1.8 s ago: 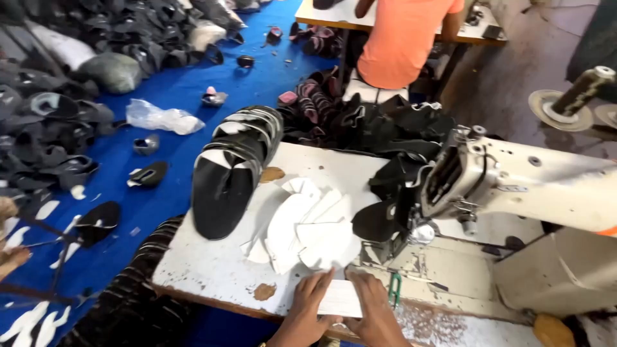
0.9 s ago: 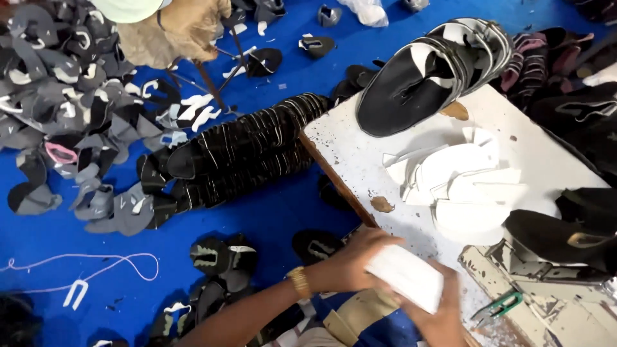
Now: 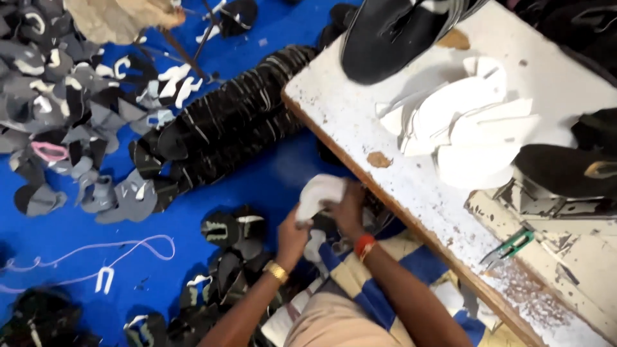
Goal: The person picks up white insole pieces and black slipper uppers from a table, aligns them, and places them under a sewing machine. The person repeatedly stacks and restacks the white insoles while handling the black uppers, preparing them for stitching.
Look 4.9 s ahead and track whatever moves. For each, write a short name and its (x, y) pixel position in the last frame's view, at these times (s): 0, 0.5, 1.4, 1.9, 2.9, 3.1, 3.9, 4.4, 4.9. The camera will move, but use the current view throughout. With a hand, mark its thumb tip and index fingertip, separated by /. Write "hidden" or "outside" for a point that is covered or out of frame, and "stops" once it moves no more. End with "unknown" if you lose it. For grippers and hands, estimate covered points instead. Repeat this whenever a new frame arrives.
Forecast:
thick stack of white insole pieces: (320, 195) (310, 206) (316, 197) (318, 203) (292, 179) (314, 198) (306, 172) (310, 196) (328, 187)
left hand: (312, 220)/(305, 204) (297, 214)/(277, 188) (322, 230)/(292, 188) (316, 213)/(300, 194) (290, 187)/(265, 173) (314, 209)/(295, 187) (305, 181)/(280, 171) (301, 204)/(295, 177) (315, 199)/(308, 183)
right hand: (320, 204)/(341, 181) (316, 215)/(329, 189) (323, 204)/(339, 182) (324, 200)/(335, 183) (332, 181)/(331, 173) (335, 173)/(327, 177) (327, 199)/(330, 187) (316, 213)/(325, 188) (331, 194)/(353, 174)

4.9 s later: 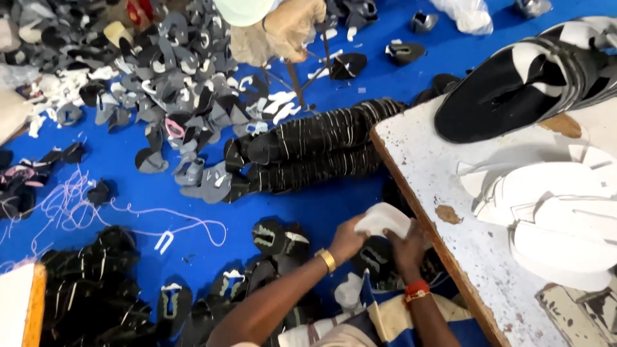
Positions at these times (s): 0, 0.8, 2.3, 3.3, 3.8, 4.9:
thick stack of white insole pieces: (384, 221) (368, 228) outside outside stops
fanned stack of white insole pieces: hidden hidden hidden hidden (497, 252) (453, 257)
left hand: (367, 227)/(365, 211) (341, 209)/(343, 203) outside (488, 262)/(491, 244) (472, 230)/(510, 259) (448, 224)/(475, 232)
right hand: (384, 229)/(411, 216) (369, 244)/(397, 220) outside (560, 255)/(581, 221) (514, 264)/(514, 254) (564, 234)/(614, 199)

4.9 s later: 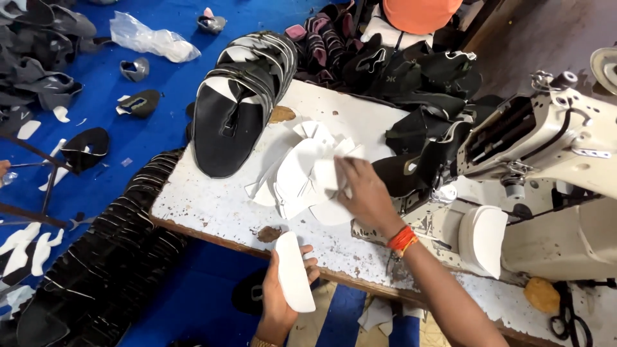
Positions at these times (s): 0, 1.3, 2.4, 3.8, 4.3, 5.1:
fanned stack of white insole pieces: (294, 272) (285, 258) (293, 269) (299, 260) (297, 258) (285, 256)
left hand: (271, 251)/(293, 237) (257, 252)/(267, 228) (267, 245)/(282, 223) (269, 242)/(285, 222) (261, 238)/(288, 220) (257, 243)/(288, 224)
right hand: (334, 197)/(337, 157) (292, 238)/(309, 197) (341, 197)/(327, 164) (357, 187)/(353, 182) (317, 215)/(332, 200) (307, 292)/(291, 266)

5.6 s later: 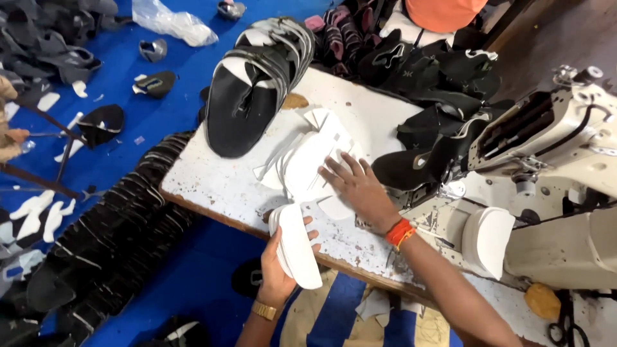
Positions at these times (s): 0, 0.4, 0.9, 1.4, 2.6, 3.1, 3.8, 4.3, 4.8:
fanned stack of white insole pieces: (296, 246) (297, 248) (299, 251) (300, 252) (287, 247) (278, 251) (286, 251) stops
left hand: (276, 228)/(296, 212) (278, 231)/(297, 214) (280, 233)/(300, 216) (280, 233)/(302, 219) (271, 232)/(286, 213) (250, 234)/(276, 212) (266, 234)/(286, 215) (272, 237)/(296, 222) (274, 240)/(287, 218)
right hand: (337, 191)/(324, 165) (337, 187)/(320, 169) (340, 203)/(333, 194) (314, 222)/(316, 211) (324, 196)/(327, 186) (312, 277)/(298, 258) (334, 185)/(326, 174) (328, 234)/(317, 231) (327, 211)/(323, 184)

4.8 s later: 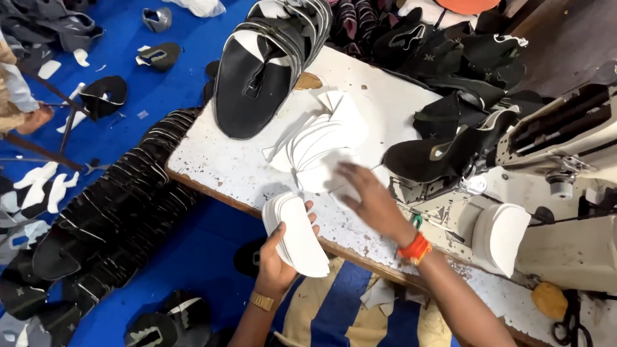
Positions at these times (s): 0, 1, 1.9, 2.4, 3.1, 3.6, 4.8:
fanned stack of white insole pieces: (296, 234) (301, 229) (304, 228) (301, 232) (312, 231) (306, 233) (301, 233)
left hand: (282, 224)/(296, 202) (291, 224)/(300, 205) (294, 231)/(300, 209) (294, 233)/(295, 206) (311, 236)/(307, 205) (301, 228)/(306, 203) (300, 231)/(302, 206)
right hand: (338, 198)/(336, 170) (321, 233)/(322, 211) (335, 234)/(334, 213) (350, 226)/(344, 215) (330, 243)/(332, 230) (371, 237)/(370, 226) (358, 233)/(358, 209)

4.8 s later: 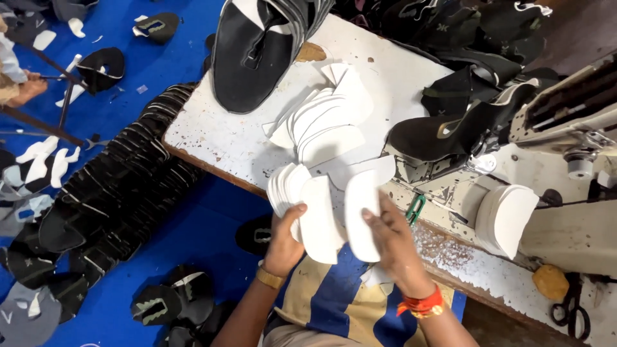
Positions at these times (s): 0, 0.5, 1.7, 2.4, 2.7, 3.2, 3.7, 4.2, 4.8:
fanned stack of white insole pieces: (305, 210) (320, 219) (301, 206) (301, 207) (307, 210) (306, 212) (303, 215) (315, 225) (290, 210)
white half-moon insole piece: (369, 168) (369, 168) (369, 168) (347, 173) (322, 206) hidden hidden hidden hidden
white half-moon insole piece: (334, 143) (334, 143) (334, 143) (334, 143) (334, 143) (334, 143) (338, 155) (320, 231) hidden
left hand: (303, 208)/(307, 183) (313, 219)/(319, 193) (300, 211)/(305, 174) (293, 203)/(301, 179) (294, 205)/(308, 190) (301, 209)/(309, 182) (293, 209)/(310, 185) (299, 215)/(323, 201) (279, 205)/(291, 178)
right hand: (363, 213)/(364, 187) (335, 216)/(334, 199) (316, 260)/(320, 225) (374, 194)/(365, 183) (342, 217)/(333, 216) (351, 167)/(356, 143) (361, 159)/(357, 157) (329, 200)/(323, 185) (354, 195)/(357, 169)

